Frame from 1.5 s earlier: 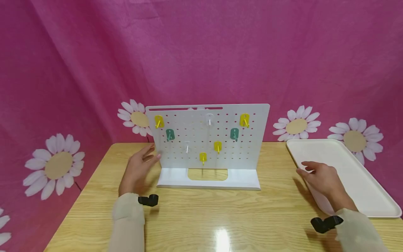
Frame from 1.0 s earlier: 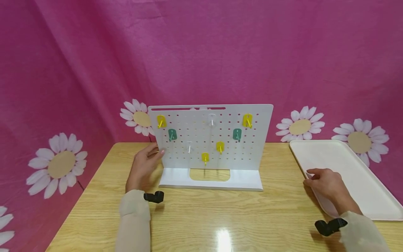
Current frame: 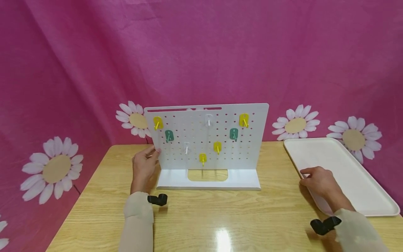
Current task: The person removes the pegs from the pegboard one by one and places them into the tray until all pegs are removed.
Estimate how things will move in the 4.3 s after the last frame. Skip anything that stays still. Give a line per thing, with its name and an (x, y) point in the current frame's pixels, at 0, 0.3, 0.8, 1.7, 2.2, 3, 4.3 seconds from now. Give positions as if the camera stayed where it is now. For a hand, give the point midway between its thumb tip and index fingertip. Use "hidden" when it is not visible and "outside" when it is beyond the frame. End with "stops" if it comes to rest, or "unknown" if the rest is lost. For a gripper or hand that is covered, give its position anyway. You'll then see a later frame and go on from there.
white tray: (338, 174) (334, 176) (324, 178) (308, 178) (303, 178) stops
right hand: (299, 174) (295, 175) (286, 178) (270, 178) (264, 178) (265, 173) (247, 127)

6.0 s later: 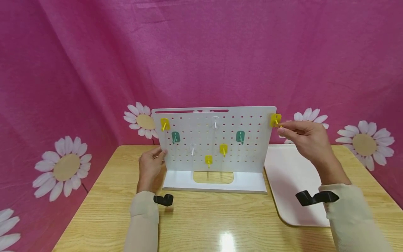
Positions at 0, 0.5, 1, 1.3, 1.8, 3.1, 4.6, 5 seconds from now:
yellow peg: (275, 120) (286, 131) (279, 142) (275, 146) (274, 149) (269, 155) stops
right hand: (278, 129) (288, 137) (281, 145) (277, 148) (274, 150) (278, 141) (243, 143) (241, 144)

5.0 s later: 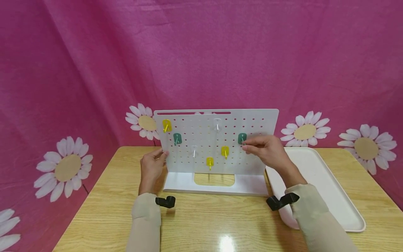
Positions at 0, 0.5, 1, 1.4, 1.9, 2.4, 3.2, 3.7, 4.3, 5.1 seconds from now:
green peg: (242, 139) (245, 137) (266, 139) (281, 141) (283, 143) (281, 149) (279, 155) stops
right hand: (243, 146) (246, 145) (267, 147) (282, 147) (285, 148) (281, 150) (278, 150) (282, 147) (272, 150) (240, 155)

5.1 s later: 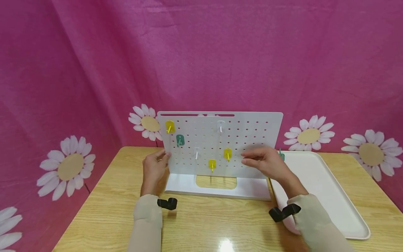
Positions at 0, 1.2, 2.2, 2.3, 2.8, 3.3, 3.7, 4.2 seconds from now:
yellow peg: (227, 154) (227, 153) (256, 151) (262, 151) (282, 150) (290, 150) (292, 155) (291, 157)
right hand: (243, 157) (229, 159) (258, 159) (263, 159) (283, 156) (290, 154) (291, 157) (290, 157)

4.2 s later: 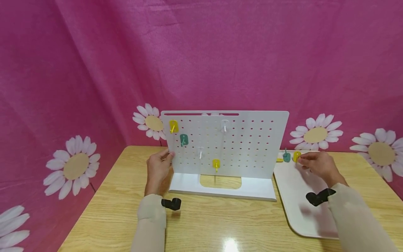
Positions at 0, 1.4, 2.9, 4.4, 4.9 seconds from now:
yellow peg: (216, 164) (216, 164) (216, 163) (226, 162) (250, 161)
right hand: (296, 157) (283, 154) (221, 171) (228, 169) (252, 169)

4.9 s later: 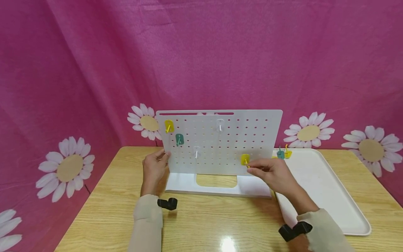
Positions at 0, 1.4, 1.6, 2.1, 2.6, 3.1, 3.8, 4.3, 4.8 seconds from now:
yellow peg: (245, 160) (284, 160) (284, 160) stops
right hand: (248, 168) (284, 160) (284, 160) (285, 153) (280, 149) (260, 144) (231, 135) (221, 133) (223, 132)

